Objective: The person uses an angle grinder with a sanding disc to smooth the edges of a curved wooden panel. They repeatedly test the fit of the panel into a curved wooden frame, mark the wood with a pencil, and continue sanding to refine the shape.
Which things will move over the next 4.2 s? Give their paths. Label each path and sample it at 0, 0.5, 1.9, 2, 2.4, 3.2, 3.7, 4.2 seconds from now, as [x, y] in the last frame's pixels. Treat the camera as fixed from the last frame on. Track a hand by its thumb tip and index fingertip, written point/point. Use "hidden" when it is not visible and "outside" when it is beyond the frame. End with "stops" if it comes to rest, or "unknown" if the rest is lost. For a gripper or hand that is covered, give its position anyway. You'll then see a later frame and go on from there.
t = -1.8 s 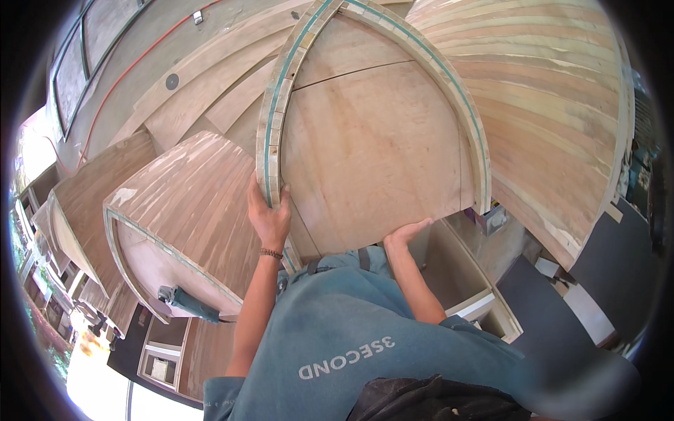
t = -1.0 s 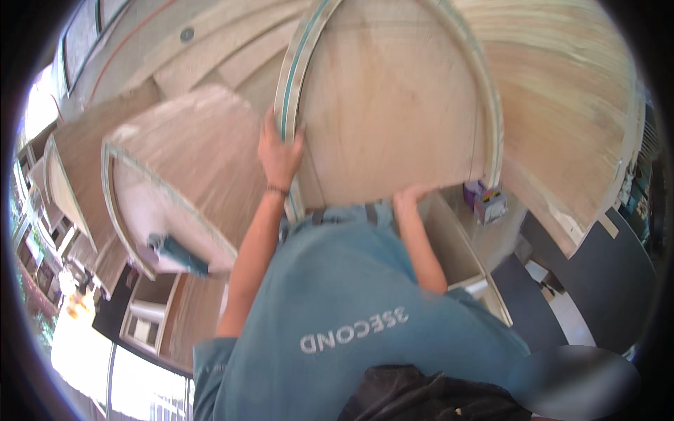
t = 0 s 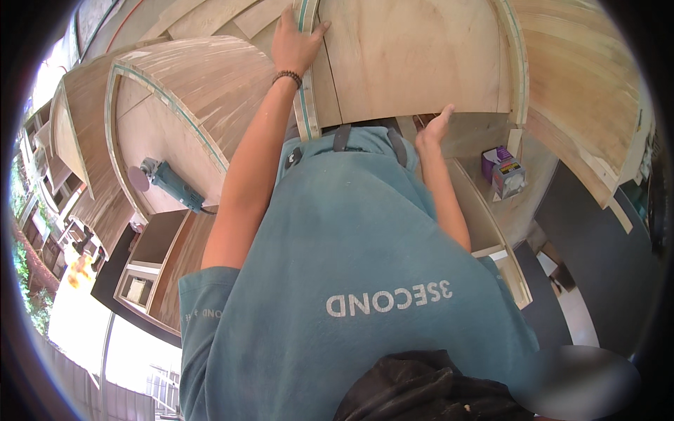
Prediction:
shaped plywood panel: [413, 40] [409, 41] [410, 38] [408, 39] [409, 40] [408, 34] [405, 30] [398, 35]
left hand: [330, 24]/[290, 9] [329, 26]/[291, 9] [323, 32]/[284, 10] [320, 32]/[281, 10] [310, 30]/[274, 11] [305, 33]/[270, 17] [311, 35]/[277, 17] [321, 34]/[285, 15]
right hand: [453, 106]/[434, 102] [427, 105]/[420, 110] [434, 107]/[427, 111] [439, 108]/[431, 110] [455, 107]/[445, 109] [484, 110]/[475, 106] [486, 112]/[478, 109] [489, 112]/[481, 111]

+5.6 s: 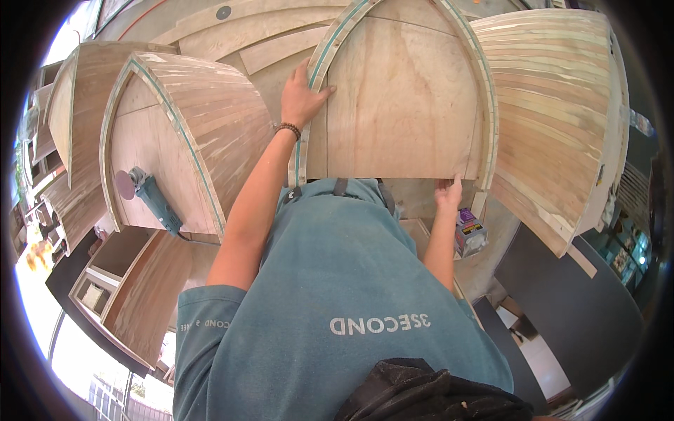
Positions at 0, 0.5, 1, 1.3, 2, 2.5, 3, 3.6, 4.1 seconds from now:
shaped plywood panel: [400, 97] [402, 98] [401, 98] [403, 96] [402, 97] [406, 98] [451, 87] [311, 99] [264, 123]
left hand: [332, 88]/[306, 59] [331, 88]/[307, 59] [332, 87]/[308, 60] [331, 87]/[305, 59] [332, 86]/[307, 57] [333, 78]/[304, 54] outside [199, 147]/[210, 139] [229, 200]/[238, 186]
right hand: [458, 172]/[450, 170] [441, 173]/[429, 172] [432, 172]/[420, 171] [431, 171]/[419, 170] [431, 172]/[416, 170] [452, 176]/[439, 149] [522, 195]/[513, 162] [397, 21]/[390, 21] [301, 27]/[332, 11]

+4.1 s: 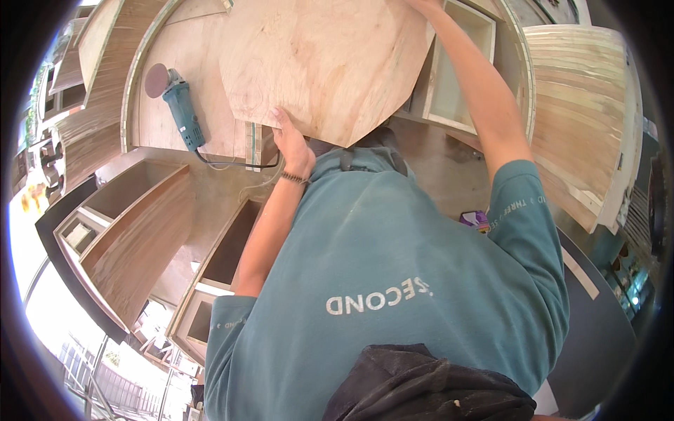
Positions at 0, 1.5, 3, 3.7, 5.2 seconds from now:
shaped plywood panel: [321, 58] [310, 62] [313, 73] stops
teal angle grinder with sanding disc: [181, 108] [180, 109] [391, 184] [386, 182] [392, 175]
left hand: [274, 110]/[283, 107] [196, 111]/[185, 116] [336, 194]/[330, 181] [355, 62]/[354, 32] [357, 62]/[355, 32]
right hand: outside [295, 134]/[302, 128] [408, 159]/[393, 160] [401, 155]/[386, 158] [407, 147]/[392, 152]

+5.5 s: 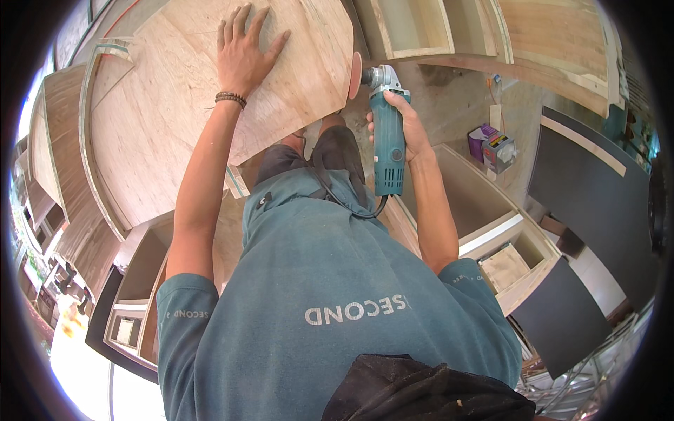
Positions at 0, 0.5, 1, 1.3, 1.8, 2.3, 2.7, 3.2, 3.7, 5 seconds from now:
shaped plywood panel: [251, 68] [252, 68] [252, 67] [252, 67] [252, 67] [251, 69] [251, 70] [251, 70] [247, 71] [237, 64]
teal angle grinder with sanding disc: [388, 128] [390, 123] [391, 116] [391, 118] [388, 126] [385, 134] [383, 138] [382, 141] [380, 147] [420, 180]
right hand: [389, 93]/[375, 105] [390, 86]/[376, 100] [391, 80]/[377, 93] [390, 82]/[377, 95] [388, 90]/[375, 102] [387, 98]/[372, 109] [386, 103]/[370, 114] [384, 106]/[370, 116] [385, 111]/[369, 120] [451, 159]/[428, 150]

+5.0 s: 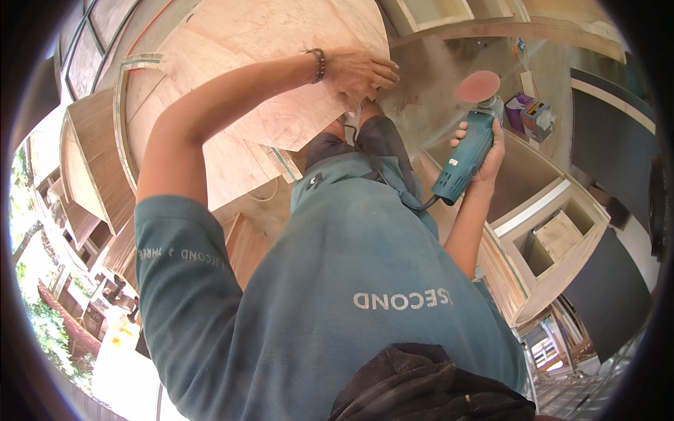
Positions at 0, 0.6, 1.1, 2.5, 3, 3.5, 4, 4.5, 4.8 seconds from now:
shaped plywood panel: [276, 55] [288, 52] [277, 53] [293, 82] [301, 85] stops
teal angle grinder with sanding disc: [471, 147] [481, 160] [482, 143] [476, 107] [476, 106] [471, 106] stops
left hand: [352, 110]/[383, 93] [383, 63]/[361, 33] outside outside outside outside stops
right hand: [497, 123]/[474, 117] [509, 140]/[489, 132] [509, 122]/[488, 118] [472, 74]/[459, 84] [460, 77]/[453, 90] [455, 78]/[448, 92] stops

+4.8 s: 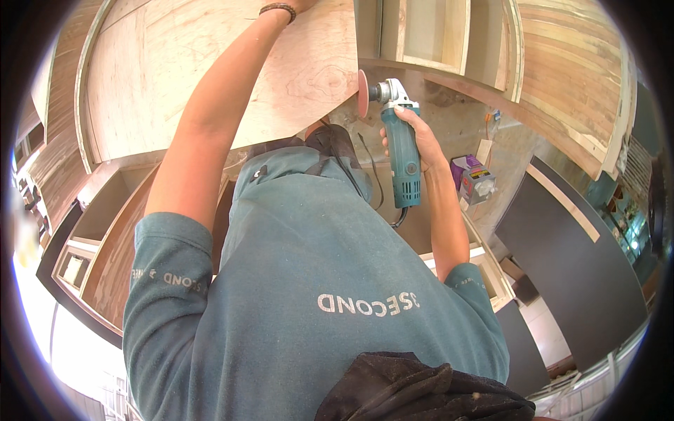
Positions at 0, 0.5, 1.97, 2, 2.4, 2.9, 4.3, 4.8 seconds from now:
teal angle grinder with sanding disc: [401, 142] [402, 139] [393, 104] [394, 104] [397, 115] [396, 127] stops
right hand: [399, 108]/[388, 119] [399, 105]/[387, 117] [389, 65]/[377, 85] [389, 65]/[377, 84] [392, 77]/[381, 92] [392, 90]/[380, 104] stops

